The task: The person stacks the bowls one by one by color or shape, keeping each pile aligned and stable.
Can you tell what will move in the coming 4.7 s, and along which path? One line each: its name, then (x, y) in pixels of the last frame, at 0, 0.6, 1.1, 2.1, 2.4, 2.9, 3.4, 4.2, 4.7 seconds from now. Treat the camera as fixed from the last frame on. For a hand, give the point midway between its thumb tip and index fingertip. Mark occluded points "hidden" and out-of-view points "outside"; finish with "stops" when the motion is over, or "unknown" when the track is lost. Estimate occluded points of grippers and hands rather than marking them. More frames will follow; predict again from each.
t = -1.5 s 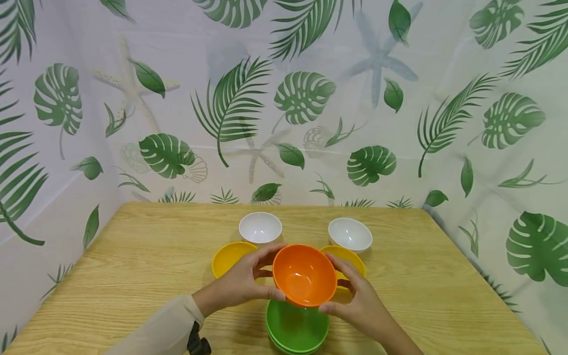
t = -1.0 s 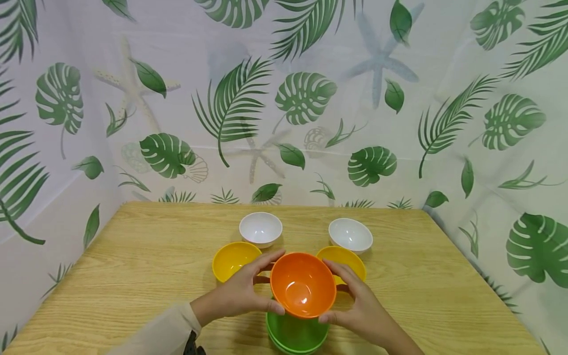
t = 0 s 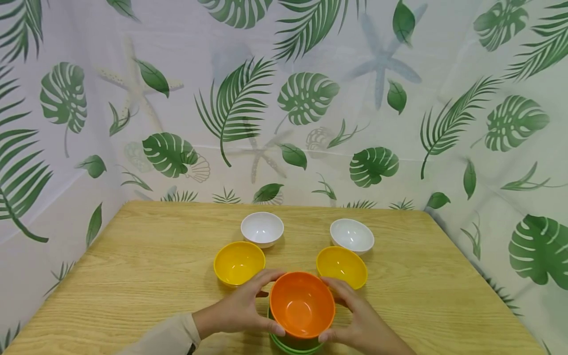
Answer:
orange bowl: (302, 305) (298, 312) (300, 314) (294, 314) (286, 321) stops
left hand: (296, 287) (294, 295) (294, 296) (292, 294) (290, 287) (269, 252) (243, 235) (234, 236) (237, 244)
right hand: (322, 291) (319, 301) (318, 300) (321, 284) (317, 277) (310, 264) (297, 248) stops

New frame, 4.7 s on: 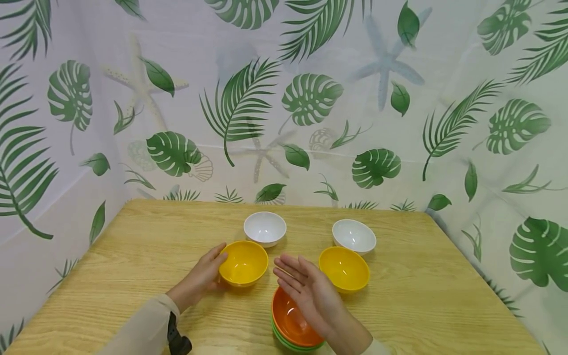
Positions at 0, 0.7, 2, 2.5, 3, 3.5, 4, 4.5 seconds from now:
yellow bowl: (243, 263) (244, 264) (246, 252) (252, 253) (257, 253) (269, 252) (279, 260) (289, 264)
left hand: (240, 243) (240, 247) (242, 238) (247, 238) (247, 237) (257, 239) (267, 249) (275, 251)
right hand: (298, 248) (298, 250) (299, 251) (297, 251) (293, 254) (298, 256) (301, 260) (314, 263)

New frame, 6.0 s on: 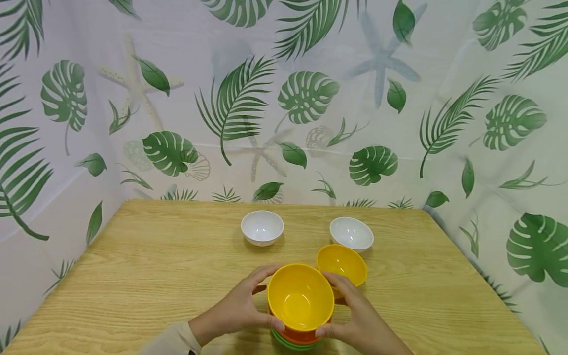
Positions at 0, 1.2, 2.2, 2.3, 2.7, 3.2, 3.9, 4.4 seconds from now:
yellow bowl: (300, 297) (302, 307) (303, 306) (308, 314) stops
left hand: (295, 281) (294, 290) (295, 282) (294, 274) (296, 250) (323, 242) (341, 241) (343, 239)
right hand: (322, 287) (323, 296) (325, 289) (327, 286) (346, 273) (367, 258) (375, 250) (368, 261)

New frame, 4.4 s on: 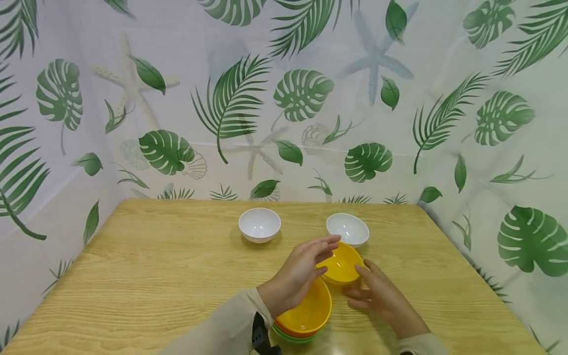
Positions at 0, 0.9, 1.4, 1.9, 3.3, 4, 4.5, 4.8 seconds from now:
yellow bowl: (342, 263) (342, 265) (347, 263) (358, 253) (342, 246) (337, 249) (316, 263) (306, 273)
left hand: (339, 234) (337, 233) (331, 232) (331, 228) (326, 225) (321, 235) (305, 246) (299, 258)
right hand: (364, 256) (357, 260) (365, 260) (374, 248) (359, 250) (360, 253) (339, 258) (329, 269)

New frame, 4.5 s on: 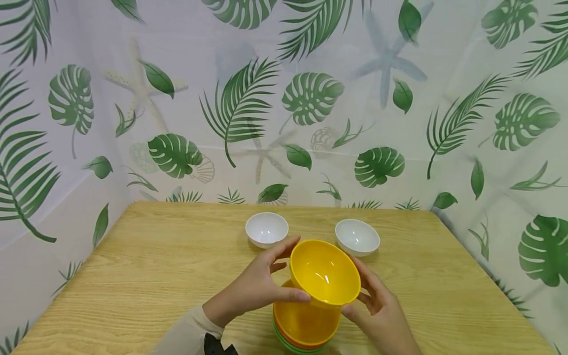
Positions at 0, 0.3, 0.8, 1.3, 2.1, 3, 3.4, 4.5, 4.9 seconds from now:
yellow bowl: (325, 273) (315, 284) (308, 296) (307, 304) (308, 309) stops
left hand: (313, 255) (306, 267) (303, 277) (303, 283) (305, 290) (303, 287) (305, 275) (261, 218) (251, 213)
right hand: (348, 267) (338, 278) (330, 284) (328, 291) (328, 297) (330, 296) (333, 279) (348, 253) (355, 249)

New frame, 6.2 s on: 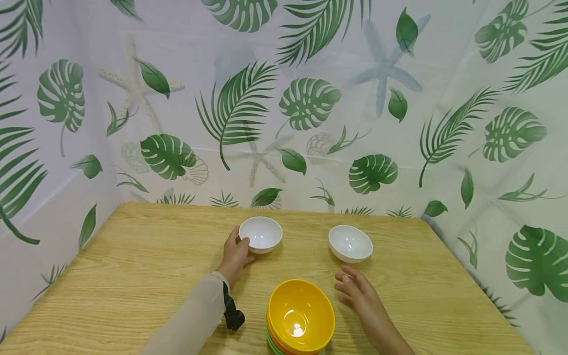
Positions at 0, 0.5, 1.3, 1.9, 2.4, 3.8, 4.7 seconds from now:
white bowl: (260, 234) (258, 235) (270, 241) (290, 249) (302, 254) (316, 252) (324, 247)
left hand: (255, 228) (254, 229) (264, 231) (283, 236) (295, 238) (304, 236) (310, 235)

